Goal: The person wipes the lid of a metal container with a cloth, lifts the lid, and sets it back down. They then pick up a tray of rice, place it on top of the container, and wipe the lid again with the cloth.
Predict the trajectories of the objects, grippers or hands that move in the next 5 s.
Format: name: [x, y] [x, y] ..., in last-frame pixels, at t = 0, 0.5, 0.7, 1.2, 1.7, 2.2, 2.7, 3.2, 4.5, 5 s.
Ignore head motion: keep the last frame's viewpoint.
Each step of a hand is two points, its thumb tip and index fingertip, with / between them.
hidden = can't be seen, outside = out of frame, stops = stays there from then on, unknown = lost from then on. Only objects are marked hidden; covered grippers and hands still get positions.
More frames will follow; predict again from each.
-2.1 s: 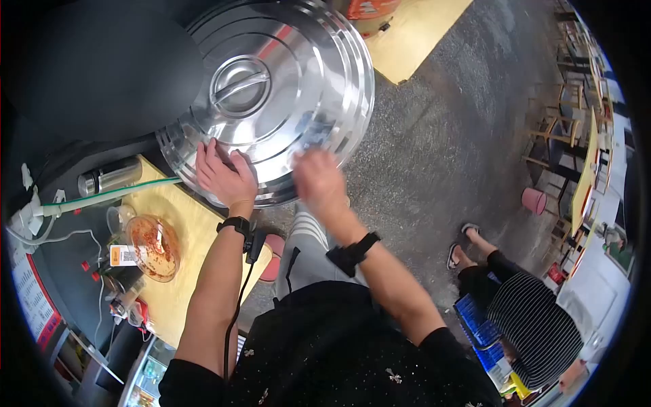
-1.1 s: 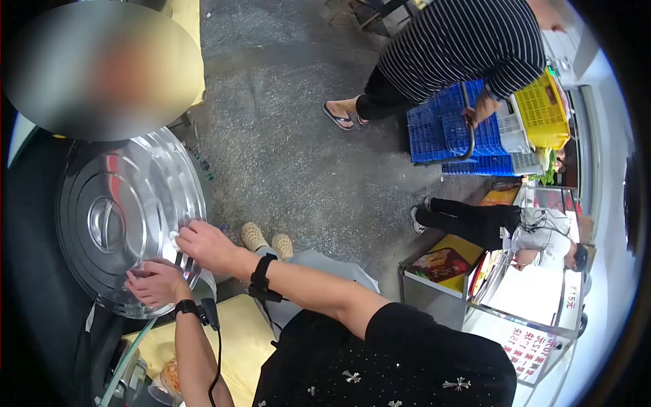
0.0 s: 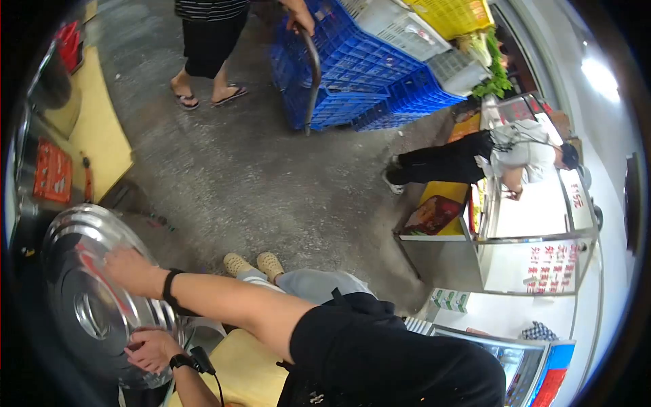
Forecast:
small white cloth: [135, 301] [140, 300] [131, 251] [194, 333] [184, 282] [191, 285] [240, 356] [192, 327] [227, 367] [198, 355]
left hand: [130, 338]/[126, 349] [137, 346]/[129, 356] [144, 354]/[136, 364] [159, 364]/[150, 375] [170, 375]/[160, 384] [182, 390]/[172, 398] [187, 397]/[176, 403] [186, 396]/[175, 403] stops
right hand: [119, 278]/[115, 274] [152, 307]/[144, 302] [135, 256]/[133, 251] [198, 337]/[191, 332] [188, 292]/[191, 284] [194, 291]/[196, 280] [243, 359]/[242, 351] [194, 330]/[191, 321] [236, 370]/[230, 366] [207, 361]/[202, 354]

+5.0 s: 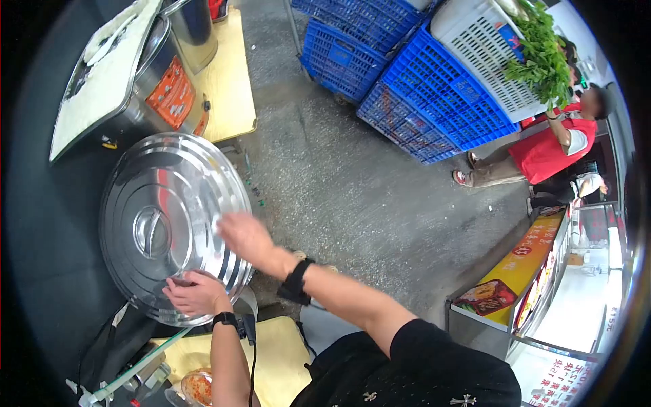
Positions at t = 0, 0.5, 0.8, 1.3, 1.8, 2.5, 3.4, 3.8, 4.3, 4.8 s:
small white cloth: [219, 225] [205, 194] [206, 229] [203, 210] [211, 271] [238, 262] [403, 364] [419, 337] [422, 365] [423, 325]
left hand: [181, 274]/[167, 279] [181, 274]/[167, 280] [181, 278]/[166, 282] [183, 276]/[168, 282] [184, 278]/[171, 282] [214, 306]/[197, 309] [377, 385]/[365, 395] [399, 382]/[388, 391] stops
right hand: [222, 235]/[222, 226] [206, 206]/[210, 201] [211, 239]/[208, 231] [206, 224]/[206, 218] [218, 282]/[211, 272] [242, 272]/[239, 265] [404, 366]/[402, 364] [419, 341]/[418, 337] [423, 366]/[421, 364] [424, 327]/[423, 320]

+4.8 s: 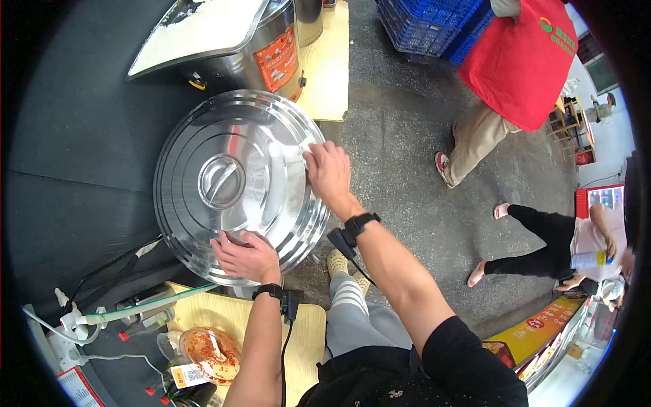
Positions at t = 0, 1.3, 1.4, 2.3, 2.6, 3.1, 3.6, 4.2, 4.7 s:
small white cloth: [308, 154] [303, 181] [305, 164] [296, 132] [292, 126] [239, 96] [207, 102] [168, 139] [180, 258]
left hand: [241, 235]/[221, 234] [239, 231]/[218, 230] [237, 232]/[216, 230] [236, 232]/[213, 230] [238, 231]/[213, 231] [240, 233]/[215, 230] [243, 254]/[270, 271] [243, 274]/[269, 271] [255, 275]/[280, 276]
right hand: [306, 156]/[311, 148] [307, 190]/[307, 177] [307, 172]/[307, 161] [294, 132]/[293, 124] [290, 126]/[290, 117] [244, 98]/[240, 93] [211, 102]/[208, 100] [171, 138]/[171, 136] [187, 255]/[186, 257]

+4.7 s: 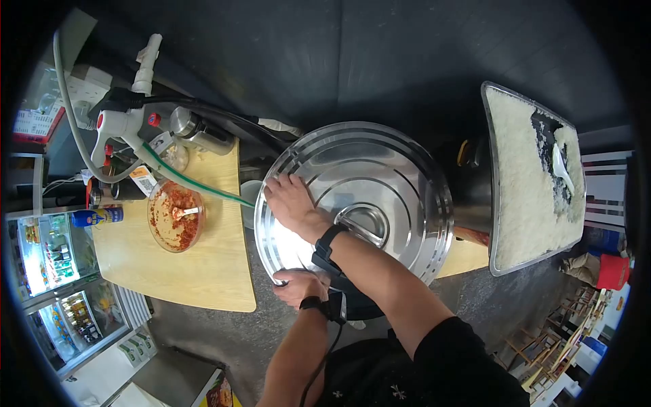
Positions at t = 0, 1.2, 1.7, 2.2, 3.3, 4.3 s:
small white cloth: [269, 186] [299, 193] [353, 166] [378, 170] [392, 187] [340, 140]
right hand: [275, 198]/[272, 192] [303, 199]/[302, 195] [352, 180]/[353, 173] [378, 179]/[378, 172] [393, 197]/[393, 188] [347, 152]/[345, 144]

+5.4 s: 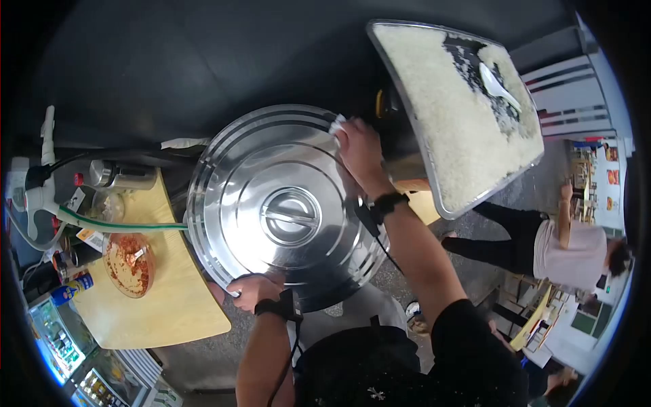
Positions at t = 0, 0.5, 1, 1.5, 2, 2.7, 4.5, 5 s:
round stainless steel lid: [290, 210] [290, 210] [290, 210] [290, 210] [293, 212] [292, 209] [244, 301] [244, 302]
small white cloth: [338, 125] [370, 259] [341, 313] [419, 337] [380, 361] hidden [377, 347] [365, 344]
left hand: [230, 282]/[241, 288] [240, 259]/[252, 260] [242, 246]/[258, 245] [230, 289]/[231, 283] [310, 242]/[303, 220] [333, 232]/[309, 221] [215, 362]/[223, 349] [217, 341]/[226, 330]
right hand: [338, 131]/[341, 126] [371, 258]/[378, 249] [341, 318]/[341, 313] [432, 333]/[426, 326] [379, 360]/[379, 357] [323, 394]/[323, 398] [392, 343]/[379, 336] [374, 338]/[364, 333]

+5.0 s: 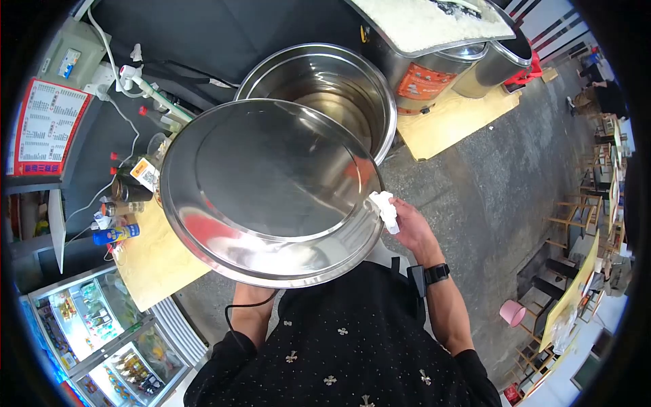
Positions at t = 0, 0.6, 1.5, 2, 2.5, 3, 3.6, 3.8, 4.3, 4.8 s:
round stainless steel lid: [273, 193] [304, 196] [318, 150] [311, 124] stops
small white cloth: [384, 210] [400, 209] [399, 177] [379, 157] [387, 139] [306, 168] [377, 86] [376, 126] [381, 96] [354, 60]
left hand: [243, 227]/[254, 221] [259, 234]/[270, 228] [248, 204]/[265, 199] [243, 176]/[257, 177] [238, 160]/[247, 169] [267, 139]/[244, 132] stops
right hand: [392, 199]/[381, 197] [406, 198]/[398, 198] [405, 168]/[398, 166] [387, 147]/[380, 147] [386, 143]/[387, 144] [313, 180]/[308, 172] [378, 92]/[377, 86] [375, 135]/[373, 124] [382, 103]/[382, 96] [354, 63]/[354, 59]

